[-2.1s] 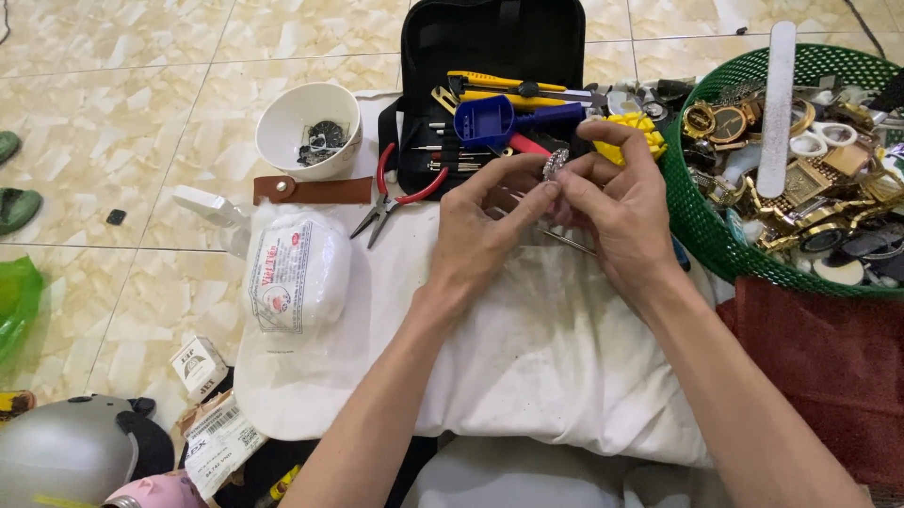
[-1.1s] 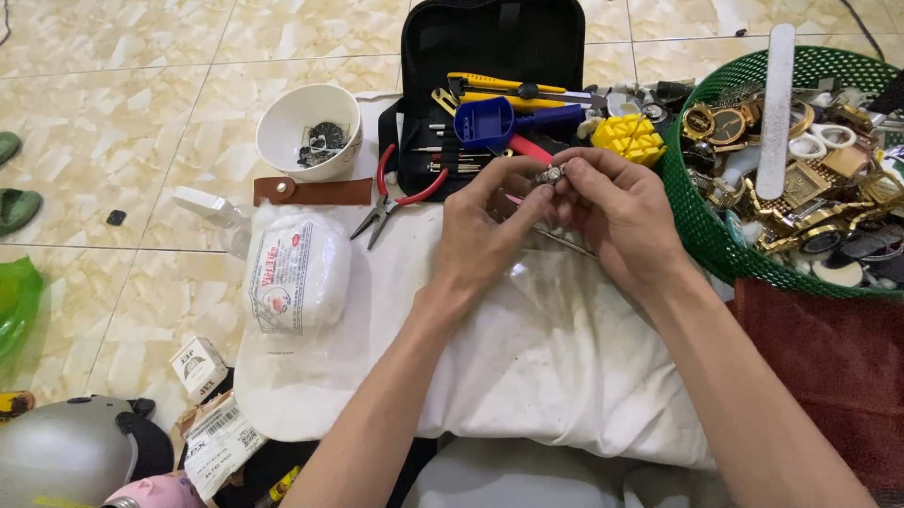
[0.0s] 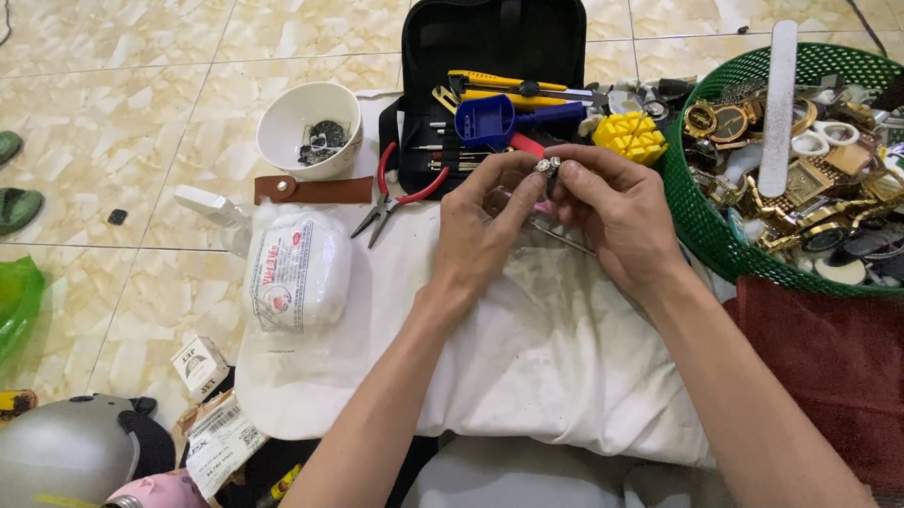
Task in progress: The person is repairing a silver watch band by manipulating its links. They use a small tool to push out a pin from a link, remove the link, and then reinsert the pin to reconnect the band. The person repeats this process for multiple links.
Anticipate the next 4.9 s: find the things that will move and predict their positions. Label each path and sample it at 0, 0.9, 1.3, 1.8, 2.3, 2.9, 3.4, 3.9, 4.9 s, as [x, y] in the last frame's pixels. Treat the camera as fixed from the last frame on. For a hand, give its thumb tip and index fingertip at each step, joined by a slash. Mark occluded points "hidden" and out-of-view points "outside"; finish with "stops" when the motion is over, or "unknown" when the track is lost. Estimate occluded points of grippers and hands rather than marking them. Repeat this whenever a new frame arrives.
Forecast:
silver link watch band: [547, 167] [544, 171] [544, 180] [541, 194] stops
left hand: [540, 181]/[540, 164] [539, 181]/[541, 165] [538, 179]/[540, 169] [538, 178]/[543, 174] [535, 176]/[544, 181] [539, 177]/[546, 178] [536, 177]/[544, 181] [534, 175]/[543, 178] [536, 174]/[547, 195]
right hand: [561, 170]/[553, 148] [552, 182]/[549, 156] [559, 170]/[554, 157] [564, 160]/[557, 162] [564, 158]/[560, 167] stops

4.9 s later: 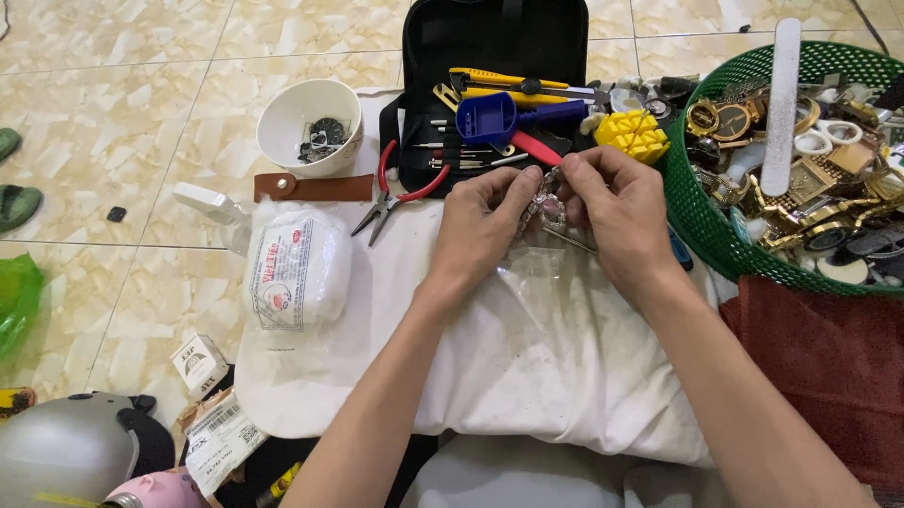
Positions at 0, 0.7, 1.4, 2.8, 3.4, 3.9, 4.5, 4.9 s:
silver link watch band: [544, 199] [556, 205] [555, 208] [553, 217] [552, 219] [557, 211] [558, 202] [557, 203]
left hand: [537, 175]/[547, 196] [550, 185]/[559, 193] [543, 189]/[556, 195] [543, 185]/[558, 193] [559, 196]/[556, 189] stops

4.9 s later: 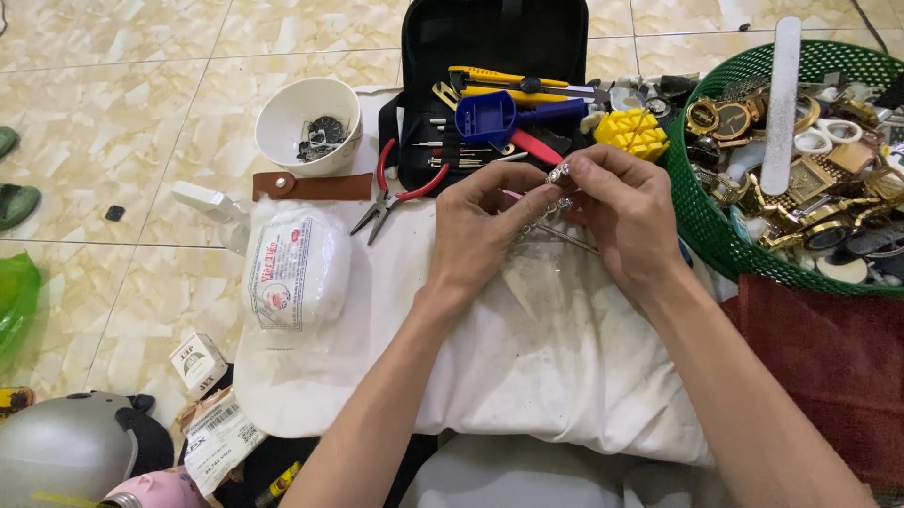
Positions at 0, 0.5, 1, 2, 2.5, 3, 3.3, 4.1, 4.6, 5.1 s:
silver link watch band: [557, 202] [556, 202] [557, 205] [545, 199] [535, 189] [536, 180] [523, 178] [501, 187] stops
small clear plastic bag: [537, 271] [537, 271] [537, 271] [525, 270] [520, 265] [519, 265] [533, 268] [537, 264] [541, 252] [543, 254]
pink tweezers: [514, 195] [514, 195] [514, 195] [514, 195] [514, 195] [514, 195] [526, 197] [558, 204] [585, 175] [578, 179]
left hand: [562, 192]/[550, 177] [564, 195]/[550, 180] [563, 193]/[551, 174] [541, 177]/[544, 159] [528, 165]/[537, 152] [532, 161]/[535, 146] [564, 203]/[548, 150] [524, 188]/[518, 174] [517, 180]/[511, 168] [519, 186]/[517, 174]
right hand: [573, 162]/[566, 171] [577, 163]/[567, 170] [575, 152]/[565, 162] [569, 154]/[562, 175] [570, 150]/[565, 181] [575, 152]/[565, 181] [577, 152]/[565, 182] [547, 204]/[545, 191] [575, 183]/[580, 169] [563, 179]/[560, 157]

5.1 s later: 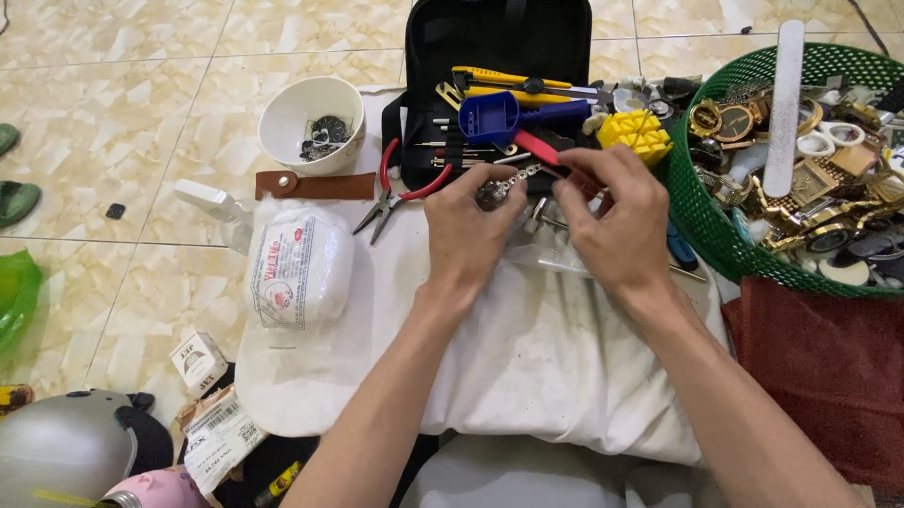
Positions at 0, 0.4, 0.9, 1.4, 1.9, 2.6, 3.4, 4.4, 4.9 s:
silver link watch band: [504, 185] [504, 188] [504, 189] [503, 190] [505, 189] [505, 193] [509, 192] [508, 191] [460, 149]
small clear plastic bag: [544, 255] [543, 257] [542, 257] [540, 259] [541, 260] [543, 274] [543, 275] [550, 276] [521, 274]
pink tweezers: [579, 181] [562, 193] [562, 194] [561, 194] [563, 195] [567, 198] [565, 201] [569, 197] [574, 176]
left hand: [520, 188]/[519, 176] [524, 187]/[520, 174] [520, 190]/[521, 176] [519, 196]/[523, 176] [520, 196]/[522, 173] [525, 195]/[512, 190] [522, 198]/[514, 190] [523, 197]/[513, 185] [479, 153]/[458, 152]
right hand: [565, 181]/[561, 159] [557, 194]/[545, 172] [555, 196]/[545, 175] [557, 197]/[543, 175] [558, 195]/[545, 174] [554, 196]/[546, 179] [552, 200]/[542, 187] [556, 193]/[545, 177] [567, 180]/[567, 144]

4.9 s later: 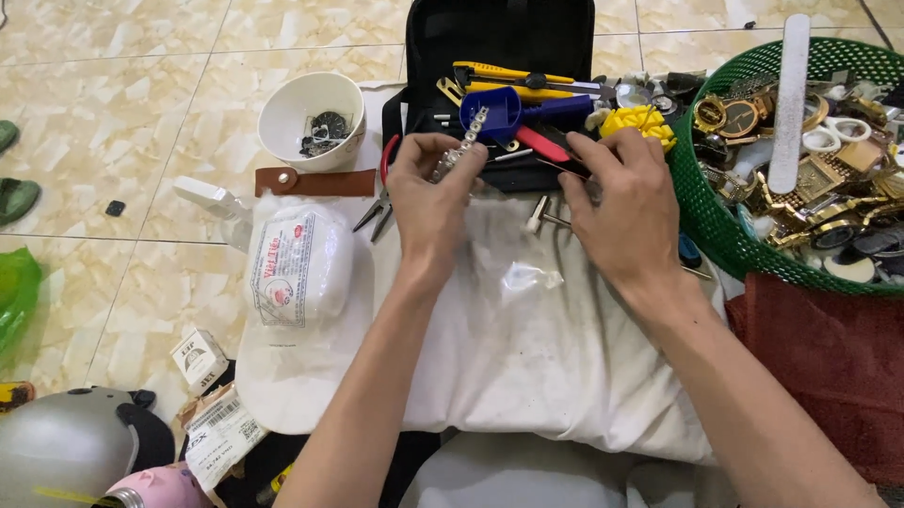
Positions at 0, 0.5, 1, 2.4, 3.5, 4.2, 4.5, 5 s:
silver link watch band: [462, 145] [452, 141] [450, 176] [520, 148] [452, 165] [471, 204] [461, 214] [455, 255]
small clear plastic bag: [523, 271] [506, 259] [558, 192] [544, 168] [551, 165] [500, 165] [505, 155] [509, 149]
pink tweezers: [576, 172] [563, 211] stops
left hand: [481, 149]/[459, 148] [468, 124]/[452, 136] [448, 130]/[451, 128] [522, 136]/[518, 123] [432, 112]/[433, 114] [463, 114]/[462, 114] [490, 143]/[485, 142] [515, 161]/[514, 159]
right hand: [569, 176]/[569, 140] [513, 233]/[514, 239] [594, 165]/[615, 135] [516, 197]/[518, 198] [596, 139]/[589, 124] [577, 172]/[571, 165] [605, 189]/[601, 176] [608, 184]/[609, 172]

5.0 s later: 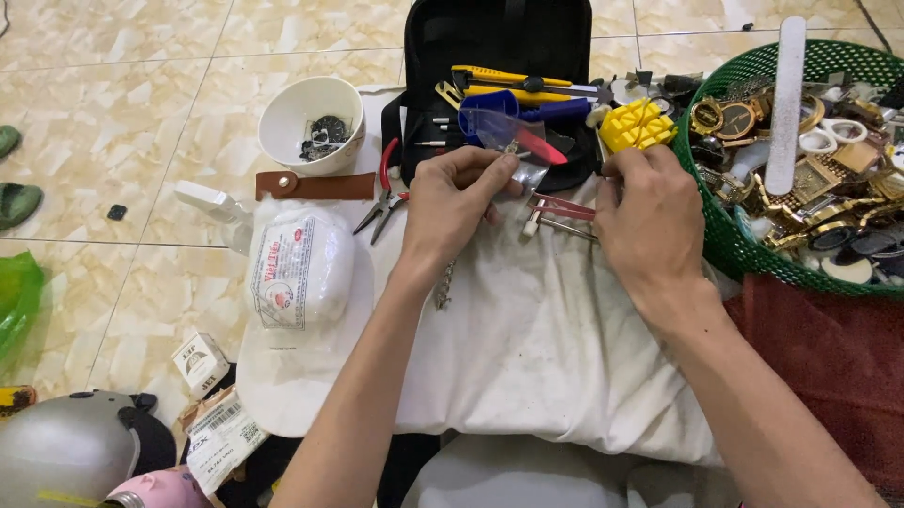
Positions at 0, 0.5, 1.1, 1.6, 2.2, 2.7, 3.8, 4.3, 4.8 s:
silver link watch band: [455, 254] [455, 272] [455, 277] [455, 274] [455, 276] [503, 166] [536, 159] stops
small clear plastic bag: [508, 148] [500, 149] [508, 154] [507, 149] [510, 153] [551, 128] [554, 135] stops
thin dark metal pin tool: hidden [610, 170] [614, 165] [603, 167] [553, 197] [542, 174] [581, 180] stops
left hand: [514, 161]/[514, 158] [516, 162]/[516, 165] [512, 167]/[516, 163] [506, 180]/[516, 157] [510, 182]/[521, 167] [509, 165]/[519, 148] [534, 173]/[540, 165] stops
right hand: [608, 183]/[609, 171] [609, 197]/[625, 175] [618, 197]/[590, 173] [610, 204]/[586, 186] [570, 204]/[549, 189] [562, 181]/[552, 174] [575, 175]/[563, 172] stops

